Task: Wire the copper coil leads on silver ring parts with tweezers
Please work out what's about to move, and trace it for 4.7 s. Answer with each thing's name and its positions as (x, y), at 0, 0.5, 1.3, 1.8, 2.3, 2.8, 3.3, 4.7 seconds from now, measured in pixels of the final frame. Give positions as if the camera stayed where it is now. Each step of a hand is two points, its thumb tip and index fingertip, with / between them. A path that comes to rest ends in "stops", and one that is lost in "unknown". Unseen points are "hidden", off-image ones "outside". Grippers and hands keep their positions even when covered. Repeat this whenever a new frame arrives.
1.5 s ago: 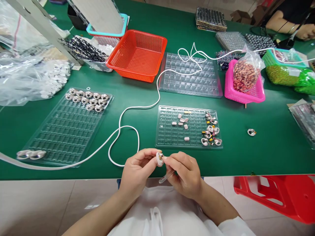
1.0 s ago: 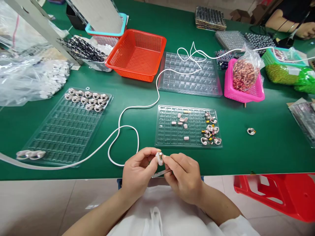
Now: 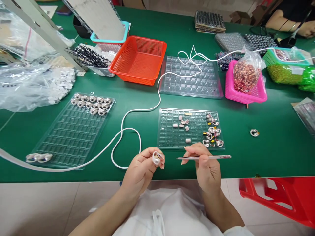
silver ring part with copper coil: (157, 158) (157, 157) (158, 158) (159, 158) (160, 158) (158, 157) (161, 162) (156, 154)
metal tweezers: (204, 157) (193, 169) (192, 168) (187, 184) (188, 186) (193, 178) (206, 165) (177, 156)
right hand: (203, 157)/(185, 151) (185, 172)/(184, 166) (183, 170)/(182, 165) (182, 182)/(174, 173) (179, 181)/(170, 172) (182, 174)/(177, 169) (200, 164)/(187, 167) (175, 151)/(171, 152)

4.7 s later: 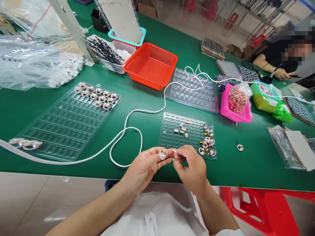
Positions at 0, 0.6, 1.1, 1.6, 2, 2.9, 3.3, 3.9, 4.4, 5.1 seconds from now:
silver ring part with copper coil: (163, 154) (164, 155) (167, 159) (162, 152) (163, 153) (164, 155) (165, 157) (167, 160) (169, 157) (169, 161)
metal tweezers: (180, 159) (176, 163) (185, 165) (180, 169) (173, 172) (170, 174) (172, 175) (183, 169) (187, 164) (184, 166)
left hand: (167, 152)/(168, 154) (167, 154)/(170, 155) (170, 157)/(170, 155) (165, 150)/(166, 150) (167, 152)/(165, 148) (168, 154)/(164, 151) (168, 156)/(165, 153) (171, 157)/(169, 156) (173, 157)/(172, 157) (171, 159)/(171, 160)
right hand: (178, 154)/(176, 154) (174, 160)/(172, 153) (173, 166)/(174, 162) (173, 166)/(170, 157) (170, 168)/(169, 154) (170, 170)/(170, 156) (172, 170)/(169, 158) (177, 167)/(171, 160) (177, 165)/(174, 159) (173, 166)/(171, 163)

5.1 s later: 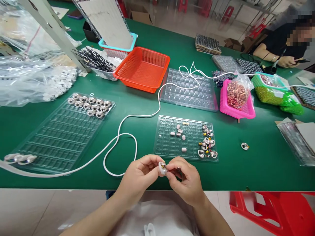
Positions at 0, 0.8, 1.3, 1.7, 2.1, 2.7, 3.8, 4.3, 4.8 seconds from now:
metal tweezers: (178, 172) (177, 166) (179, 169) (179, 168) (178, 165) (181, 170) (180, 166) (181, 166) (177, 173)
left hand: (164, 166)/(164, 167) (160, 171)/(165, 172) (159, 170)/(165, 169) (159, 169)/(165, 168) (158, 168)/(168, 166) (158, 168)/(167, 164) (156, 172)/(170, 164) (159, 172)/(169, 166) (163, 167)/(163, 161)
right hand: (168, 173)/(165, 170) (168, 172)/(167, 171) (167, 172)/(165, 168) (166, 171)/(164, 169) (165, 170)/(163, 168) (166, 171)/(163, 167) (166, 169)/(162, 166) (168, 171)/(167, 168) (169, 173)/(163, 162)

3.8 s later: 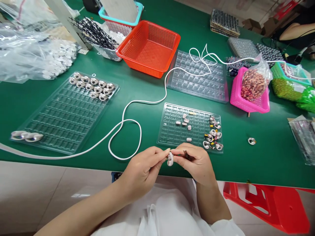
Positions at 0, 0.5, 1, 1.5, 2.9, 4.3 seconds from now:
silver ring part with copper coil: (170, 159) (170, 161) (170, 153) (172, 155) (172, 154) (164, 166)
metal tweezers: (186, 155) (187, 156) (183, 162) (184, 160) (182, 159) (187, 161)
left hand: (161, 159)/(177, 152) (165, 159)/(175, 154) (169, 154)/(169, 149) (169, 159)/(168, 152) (170, 154)/(171, 151) (166, 164)/(165, 159)

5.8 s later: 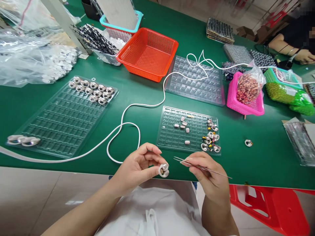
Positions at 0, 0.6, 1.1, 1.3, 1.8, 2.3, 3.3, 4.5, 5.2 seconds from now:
metal tweezers: (202, 168) (199, 171) (198, 169) (197, 169) (198, 169) (197, 168) (197, 167) (193, 162) (192, 163)
left hand: (164, 168)/(159, 155) (164, 170)/(159, 157) (164, 171)/(159, 158) (165, 173)/(159, 159) (164, 171)/(160, 159) (165, 172)/(160, 160) (164, 172)/(160, 161) (162, 168)/(159, 161) (163, 174)/(158, 161)
right hand: (192, 168)/(189, 162) (193, 175)/(193, 170) (191, 173)/(190, 167) (189, 172)/(190, 167) (191, 173)/(190, 168) (189, 172)/(189, 167) (189, 170)/(189, 166) (181, 166)/(180, 162) (181, 168)/(181, 165)

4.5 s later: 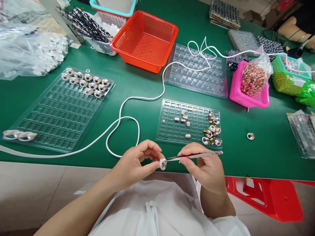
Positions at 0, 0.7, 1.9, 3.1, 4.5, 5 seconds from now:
silver ring part with copper coil: (163, 164) (160, 169) (162, 171) (162, 172) (162, 172) (164, 174)
metal tweezers: (194, 156) (193, 157) (202, 162) (196, 163) (179, 169) (181, 174)
left hand: (163, 162)/(159, 155) (163, 168)/(158, 155) (163, 169)/(159, 157) (163, 168)/(159, 159) (165, 169)/(161, 158) (166, 172)/(163, 159)
right hand: (181, 160)/(181, 156) (182, 161)/(181, 159) (198, 164)/(192, 162) (184, 166)/(180, 166) (168, 174)/(163, 164) (168, 174)/(164, 168)

